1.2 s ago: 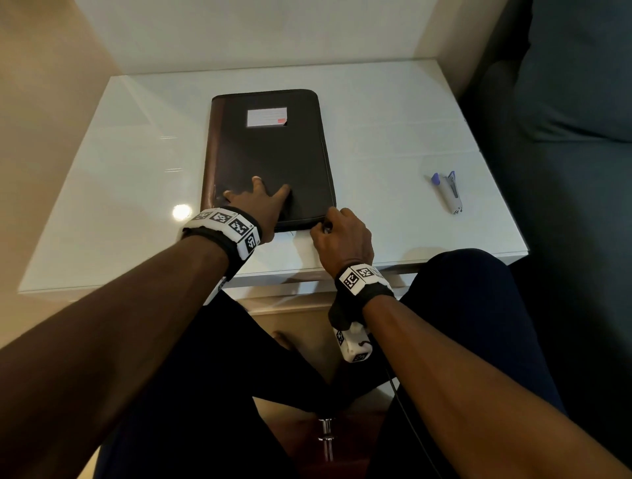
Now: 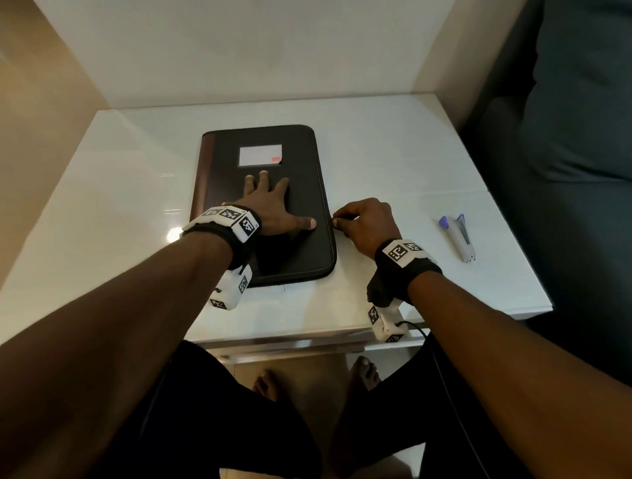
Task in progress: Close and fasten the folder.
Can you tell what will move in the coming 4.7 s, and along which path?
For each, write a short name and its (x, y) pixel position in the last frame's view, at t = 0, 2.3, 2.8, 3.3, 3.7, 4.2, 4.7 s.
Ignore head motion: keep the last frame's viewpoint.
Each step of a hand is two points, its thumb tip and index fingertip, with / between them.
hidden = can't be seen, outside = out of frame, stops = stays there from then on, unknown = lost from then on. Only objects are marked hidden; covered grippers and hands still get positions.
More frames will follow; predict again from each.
black zip folder with brown spine: (263, 201) (264, 204) (260, 211) (259, 206) (261, 202) (256, 201) (198, 205)
left hand: (312, 224)/(284, 178) (286, 183)/(279, 146) (258, 183)/(227, 142) (250, 190)/(218, 148) (222, 212)/(198, 197) (220, 223)/(200, 209) (153, 229)/(122, 202)

